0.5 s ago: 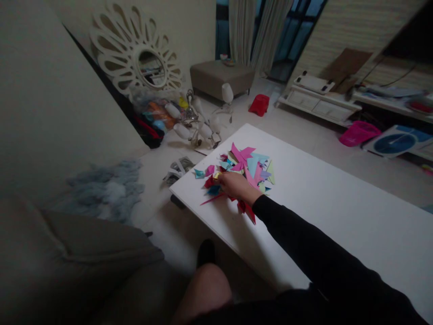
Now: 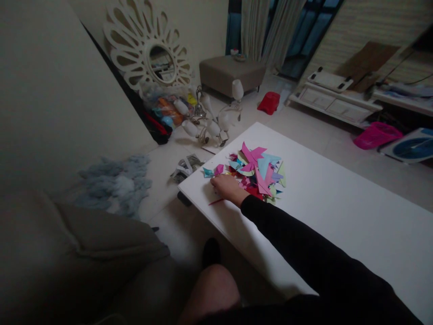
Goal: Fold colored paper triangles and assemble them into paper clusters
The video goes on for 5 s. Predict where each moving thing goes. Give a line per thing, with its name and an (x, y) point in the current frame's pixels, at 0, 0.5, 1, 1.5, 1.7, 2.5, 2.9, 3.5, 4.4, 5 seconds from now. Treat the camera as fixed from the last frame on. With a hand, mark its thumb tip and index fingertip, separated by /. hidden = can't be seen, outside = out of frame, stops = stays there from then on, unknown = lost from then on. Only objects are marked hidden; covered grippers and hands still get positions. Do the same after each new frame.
small dark red paper crane: (249, 190) (296, 203) (420, 298) outside outside (367, 278) (342, 279) (343, 281) (355, 290) (356, 293)
light green paper crane: (272, 194) (272, 194) (272, 194) (272, 194) (272, 194) (272, 194) (272, 194) (272, 194) (288, 209) (340, 269)
left hand: outside/(337, 312) (373, 324)/(370, 316) (407, 294)/(387, 272) outside/(407, 286) outside/(414, 291) (348, 248)/(355, 246) (344, 248)/(347, 241) (314, 241)/(300, 225) (308, 226)/(304, 216) (359, 289)/(369, 288)
right hand: (217, 185)/(215, 186) (307, 216)/(302, 214) outside/(423, 318) (432, 318)/(424, 306) outside/(427, 314) (372, 277)/(367, 281) (345, 280)/(345, 283) (348, 287)/(345, 283) (369, 292)/(363, 285) (369, 284)/(364, 279)

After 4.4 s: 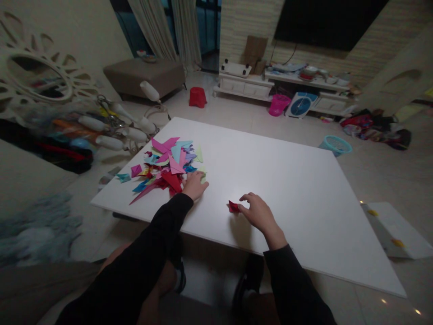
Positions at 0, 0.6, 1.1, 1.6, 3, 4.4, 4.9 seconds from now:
small dark red paper crane: (233, 208) (235, 209) (235, 209) (235, 209) (235, 209) (251, 206) (314, 227)
light green paper crane: (202, 179) (232, 201) (229, 199) (231, 199) (231, 198) (226, 202) (235, 211)
left hand: (207, 183)/(207, 178) (230, 205)/(236, 202) (224, 198)/(228, 193) (228, 197)/(228, 196) (227, 193)/(226, 196) (221, 198)/(221, 199) (230, 206)/(231, 208)
right hand: (239, 204)/(240, 202) (237, 199)/(237, 198) (236, 196)/(234, 198) (237, 196)/(235, 200) (239, 196)/(238, 198) (251, 210)/(252, 214) (311, 232)/(312, 237)

